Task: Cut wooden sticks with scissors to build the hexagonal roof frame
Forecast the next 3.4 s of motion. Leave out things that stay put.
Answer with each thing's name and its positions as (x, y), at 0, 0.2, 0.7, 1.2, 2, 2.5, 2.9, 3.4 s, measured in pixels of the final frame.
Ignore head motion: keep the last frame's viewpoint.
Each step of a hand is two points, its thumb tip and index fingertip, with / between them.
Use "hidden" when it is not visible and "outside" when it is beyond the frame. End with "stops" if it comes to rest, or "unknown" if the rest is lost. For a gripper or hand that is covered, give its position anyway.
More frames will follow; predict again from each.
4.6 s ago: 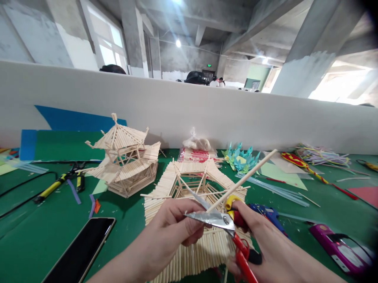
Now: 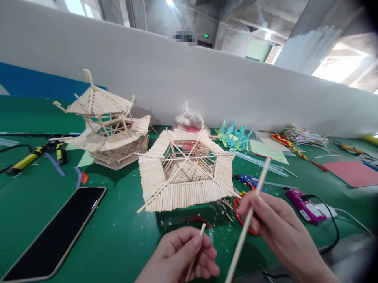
long wooden stick: (248, 220) (221, 209) (208, 188) (321, 114) (198, 165) (210, 188) (207, 187) (206, 187)
short wooden stick pieces: (196, 252) (197, 245) (196, 223) (187, 214) (188, 201) (199, 218) stops
left hand: (208, 231)/(213, 245) (209, 224)/(215, 236) (206, 200)/(216, 205) (193, 194)/(200, 200) (196, 185)/(199, 196) (210, 201)/(216, 213) (209, 200)/(214, 211) (209, 199)/(212, 213)
right hand: (248, 197)/(240, 218) (224, 174)/(216, 193) (209, 159)/(202, 174) (269, 138)/(252, 137) (220, 176)/(218, 158) (206, 180)/(202, 190) (203, 180)/(198, 188) (202, 179)/(197, 188)

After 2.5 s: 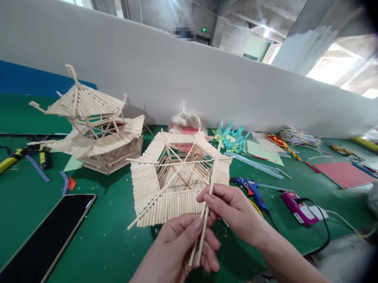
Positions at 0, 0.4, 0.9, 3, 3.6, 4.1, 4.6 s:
red and yellow handled scissors: (254, 207) (254, 207) (254, 207) (254, 207) (243, 214) (290, 223) (238, 229)
long wooden stick: (209, 203) (205, 202) (205, 202) (212, 203) (211, 200) (210, 198) (222, 183)
short wooden stick pieces: (197, 237) (195, 237) (194, 237) (200, 245) (200, 242) (201, 240) (193, 212)
left hand: (208, 219)/(215, 232) (208, 217)/(212, 229) (207, 216)/(210, 232) (212, 235)/(217, 242) unknown
right hand: (204, 196)/(199, 204) (201, 194)/(195, 202) (200, 194)/(195, 202) (266, 203)/(261, 195) (248, 204)/(248, 209) (275, 241)/(276, 213) (234, 212)/(233, 223)

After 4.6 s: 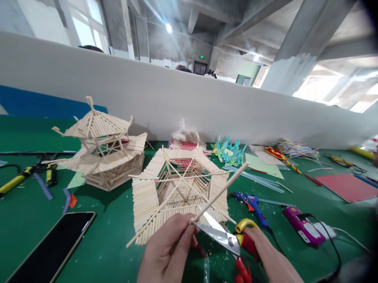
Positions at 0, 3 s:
red and yellow handled scissors: (235, 245) (227, 279)
long wooden stick: (216, 197) (231, 251)
short wooden stick pieces: (190, 226) (196, 274)
left hand: (199, 228)/(204, 229) (206, 281)/outside
right hand: (234, 229)/(233, 241) outside/(219, 267)

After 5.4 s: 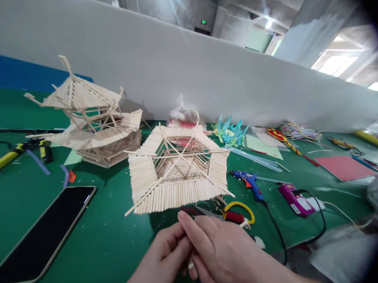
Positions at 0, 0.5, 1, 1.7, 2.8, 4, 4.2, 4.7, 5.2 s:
long wooden stick: (193, 266) (197, 249) (201, 233) (191, 229) (191, 228) (192, 224) (192, 225) (193, 227) (193, 228)
short wooden stick pieces: hidden hidden (181, 245) (183, 239) (184, 234) (185, 234) (185, 235) stops
right hand: (196, 255)/(181, 218) (217, 252)/(216, 247) (201, 216)/(197, 230) (191, 205)/(184, 205) (192, 204)/(198, 217) (193, 202)/(198, 214) (193, 201)/(198, 213) (193, 200)/(199, 210) (193, 200)/(200, 214)

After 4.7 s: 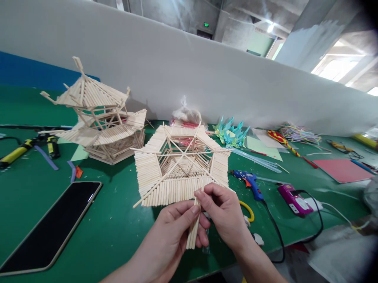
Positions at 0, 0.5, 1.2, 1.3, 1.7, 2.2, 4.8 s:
long wooden stick: (197, 218) (198, 218) (198, 214) (198, 213) (199, 215) (200, 211) (212, 214)
short wooden stick pieces: (191, 226) (192, 225) (194, 218) (194, 218) (194, 220) (192, 223) (208, 219)
left hand: (206, 205)/(209, 222) (208, 204)/(209, 217) (206, 203)/(209, 218) (208, 203)/(210, 219) (207, 206)/(211, 219) (206, 212)/(209, 219) (196, 230)/(208, 211)
right hand: (197, 193)/(203, 203) (197, 193)/(203, 206) (203, 189)/(197, 195) (203, 190)/(197, 196) (203, 188)/(196, 192) (241, 219)/(238, 214) unknown

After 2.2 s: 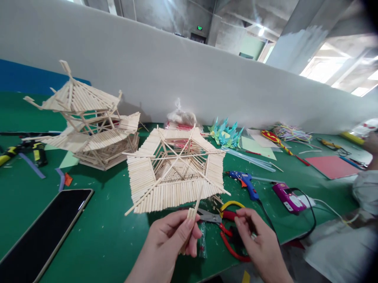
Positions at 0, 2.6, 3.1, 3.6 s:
red and yellow handled scissors: (227, 224) hidden hidden (222, 247)
long wooden stick: (194, 215) (207, 217) (210, 219) (206, 223)
short wooden stick pieces: (187, 228) (202, 223) (207, 223) (197, 229)
left hand: (200, 216)/(204, 223) (191, 235)/(203, 214) (194, 238)/(208, 218) (207, 225)/(212, 241)

